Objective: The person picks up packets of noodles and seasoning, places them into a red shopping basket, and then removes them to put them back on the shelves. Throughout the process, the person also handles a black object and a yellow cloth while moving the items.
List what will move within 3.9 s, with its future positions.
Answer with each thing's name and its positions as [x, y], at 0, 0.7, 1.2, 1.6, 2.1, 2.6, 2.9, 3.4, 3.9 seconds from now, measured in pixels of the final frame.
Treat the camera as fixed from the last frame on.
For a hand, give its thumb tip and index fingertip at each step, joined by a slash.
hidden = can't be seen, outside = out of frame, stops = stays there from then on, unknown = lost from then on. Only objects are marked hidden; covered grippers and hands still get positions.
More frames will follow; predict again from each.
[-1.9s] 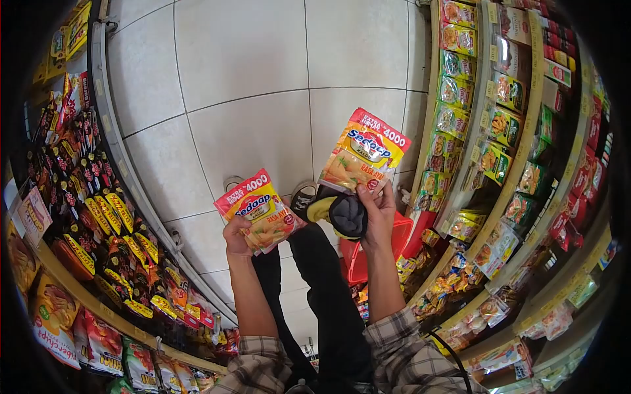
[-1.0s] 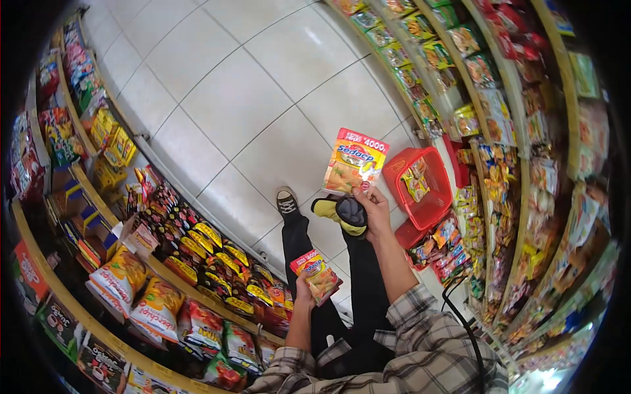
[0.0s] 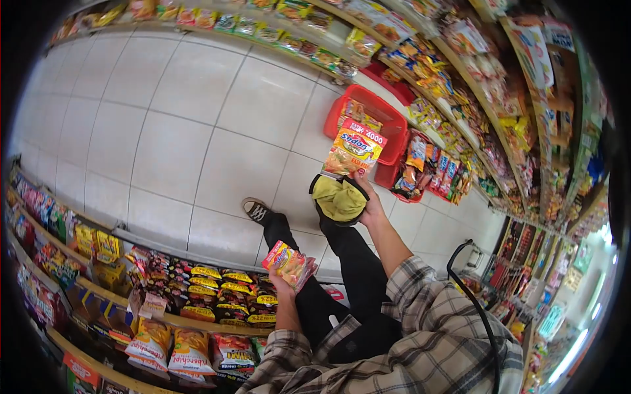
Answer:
pink and yellow Sedaap seasoning packet: [355, 149] [481, 194] [490, 193] [493, 163] [514, 165] [512, 170] [507, 160] [450, 116] outside
pink and yellow Sedaap seasoning packets: [289, 264] [344, 273] [360, 283] [358, 286] [354, 288] [356, 290] [352, 288] [323, 280] [285, 230]
yellow cloth with black object: [339, 198] [461, 215] [471, 210] [469, 191] [484, 200] [484, 205] [479, 203] [439, 163] [413, 37]
left hand: [275, 263]/[289, 253] [338, 270]/[347, 264] [355, 280]/[361, 274] [353, 285]/[359, 276] [348, 288]/[357, 278] [351, 289]/[358, 279] [345, 288]/[354, 279] [314, 279]/[324, 269] [276, 228]/[291, 220]
right hand: [358, 173]/[353, 167] [478, 208]/[469, 201] [488, 206]/[478, 199] [488, 181]/[481, 174] [508, 186]/[501, 178] [506, 191]/[500, 182] [503, 186]/[494, 179] [464, 140]/[452, 138] [432, 12]/[425, 11]

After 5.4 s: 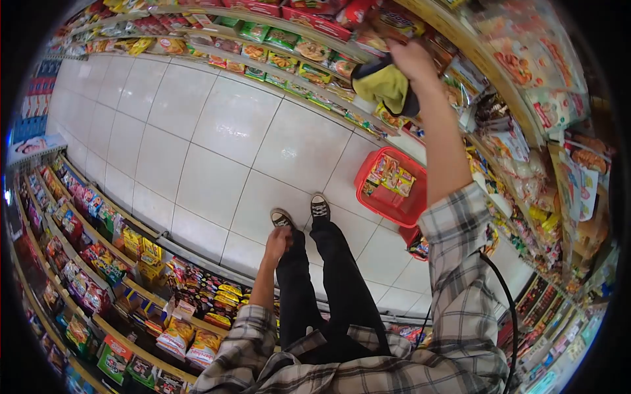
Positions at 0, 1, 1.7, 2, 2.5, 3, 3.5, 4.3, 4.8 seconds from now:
yellow cloth with black object: [385, 87] [372, 266] [384, 245] [383, 244] [379, 244] [378, 245] [377, 246] [380, 246] [471, 304]
yellow and green Racik seasoning packets: [369, 189] [369, 189] [369, 189] [369, 189] [376, 192] [377, 196] [381, 196] [389, 200] [439, 269]
left hand: [285, 229]/[289, 229] [386, 238]/[379, 236] [373, 176]/[367, 168] [375, 180]/[369, 177] [373, 196]/[370, 190] [376, 201]/[375, 193] [379, 198]/[383, 194] [394, 199]/[390, 196] [449, 251]/[444, 256]
right hand: [382, 44]/[402, 43] [381, 259]/[379, 257] [385, 240]/[382, 238] [384, 240]/[381, 238] [380, 239]/[379, 238] [380, 239]/[378, 238] [379, 241]/[377, 239] [382, 240]/[380, 238] [473, 307]/[478, 301]

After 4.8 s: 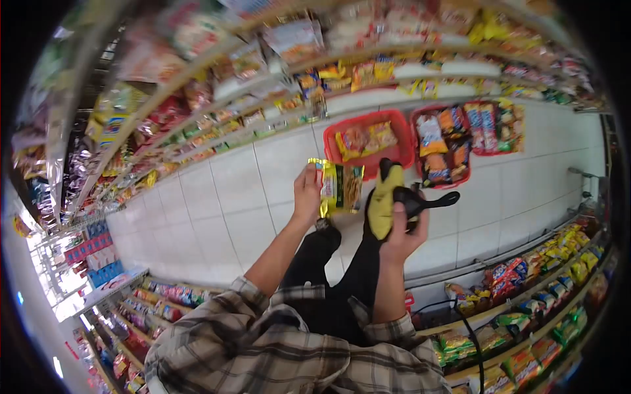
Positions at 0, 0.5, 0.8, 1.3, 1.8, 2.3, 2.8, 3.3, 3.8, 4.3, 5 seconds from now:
yellow cloth with black object: [392, 202] [265, 269] [236, 376] [354, 256] [381, 301] outside [267, 350] [149, 388] [157, 365] [213, 301] [177, 384]
yellow and green Racik seasoning packets: [337, 187] [251, 262] [251, 249] [278, 273] [260, 244] [235, 275] [201, 316] [202, 295] [188, 270] [191, 294] [191, 290]
left hand: [312, 167]/[324, 173] [196, 260]/[221, 259] [172, 263]/[195, 251] [145, 297]/[180, 289] [138, 266]/[165, 257] [126, 301]/[141, 284] [125, 339]/[149, 338] [161, 292]/[169, 301] [157, 303]/[163, 305] [152, 307]/[156, 303] [157, 302]/[163, 289]
right hand: [397, 204]/[412, 191] [261, 274]/[267, 251] [233, 370]/[224, 367] [371, 203]/[353, 188] [428, 310]/[380, 262] outside [287, 371]/[277, 338] [153, 390]/[133, 380] [177, 372]/[149, 368] [202, 296]/[199, 280] [175, 391]/[167, 376]

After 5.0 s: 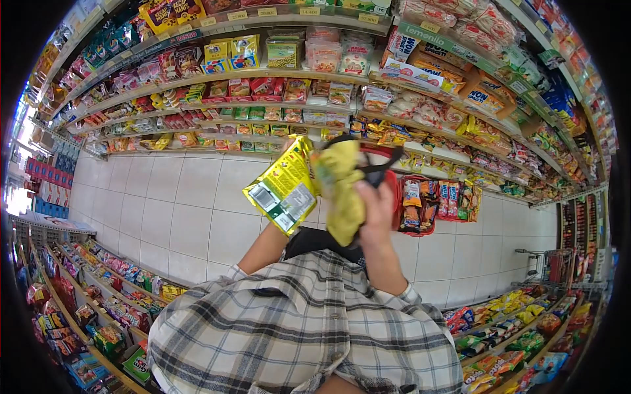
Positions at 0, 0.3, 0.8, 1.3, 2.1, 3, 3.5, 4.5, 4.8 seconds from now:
yellow cloth with black object: [347, 187] [290, 179] [331, 174] [310, 197] [306, 225] [264, 189] [356, 203] [353, 251] [344, 247]
yellow and green Racik seasoning packets: [291, 184] [324, 159] [277, 185] [272, 191] [285, 181] [271, 234] [268, 166] [343, 214] [323, 218]
left hand: [287, 163]/[301, 157] [284, 160]/[298, 152] [262, 167]/[278, 154] [270, 163]/[275, 151] [268, 159]/[277, 149] [272, 165]/[279, 160] [265, 143]/[262, 145] [350, 221]/[339, 197] [322, 250]/[308, 218]
right hand: [357, 183]/[352, 171] [285, 204]/[280, 175] [345, 154]/[339, 153] [315, 179]/[309, 163] [317, 173]/[308, 166] [272, 215]/[262, 194] [354, 187]/[354, 189] [350, 220]/[345, 219] [341, 212]/[337, 212]

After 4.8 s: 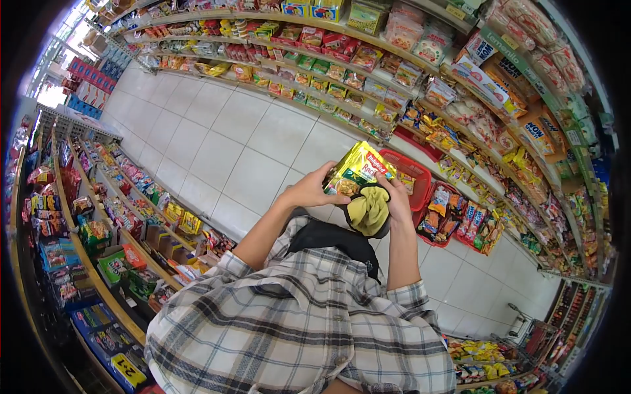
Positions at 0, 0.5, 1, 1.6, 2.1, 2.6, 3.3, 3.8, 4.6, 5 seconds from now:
yellow cloth with black object: [369, 210] [292, 153] [261, 155] [253, 147] [263, 153] [269, 159] [261, 156] [276, 164] [339, 236] [335, 239]
yellow and green Racik seasoning packets: [359, 171] [281, 126] [266, 111] [258, 103] [261, 110] [263, 115] [252, 118] [257, 141] [324, 229] [322, 233]
left hand: [348, 202]/[344, 167] [270, 145]/[278, 135] [256, 128]/[263, 119] [246, 116]/[255, 99] [255, 119]/[261, 107] [256, 119]/[260, 110] [247, 123]/[254, 116] [255, 147]/[260, 142] [327, 236]/[326, 233] [324, 237]/[322, 235]
right hand: [379, 172]/[374, 172] [297, 121]/[295, 125] [258, 125]/[276, 120] [257, 119]/[267, 113] [258, 121]/[271, 123] [263, 125]/[281, 133] [256, 126]/[265, 133] [271, 142]/[277, 147] [327, 229]/[332, 223] [324, 233]/[329, 231]

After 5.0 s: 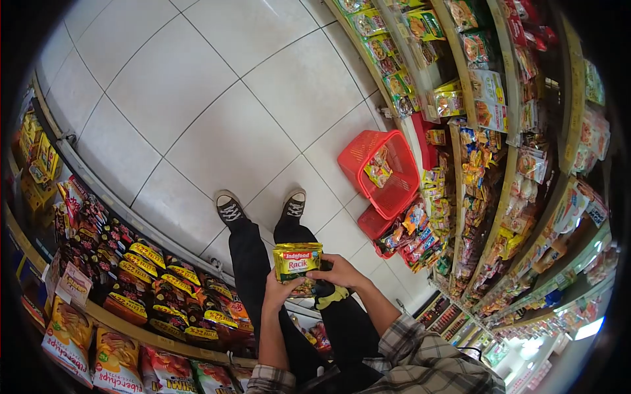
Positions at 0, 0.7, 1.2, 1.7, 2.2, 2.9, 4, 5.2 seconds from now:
yellow cloth with black object: [330, 293] [322, 302] [318, 271] [348, 205] [330, 195] [264, 261] [294, 280] [307, 292]
yellow and green Racik seasoning packets: [298, 266] [292, 270] [313, 225] [367, 159] [353, 151] [260, 221] [269, 248] [285, 261]
left hand: [304, 278]/[294, 265] [297, 284]/[288, 271] [282, 306]/[249, 292] [284, 306]/[258, 291] [284, 303]/[260, 288] [275, 301]/[254, 289] [279, 305]/[257, 294] [278, 304]/[260, 295]
right hand: [309, 277]/[309, 260] [302, 290]/[299, 273] [316, 246]/[314, 234] [367, 174]/[365, 168] [349, 166]/[348, 162] [262, 236]/[262, 232] [278, 263]/[272, 253] [295, 275]/[289, 267]

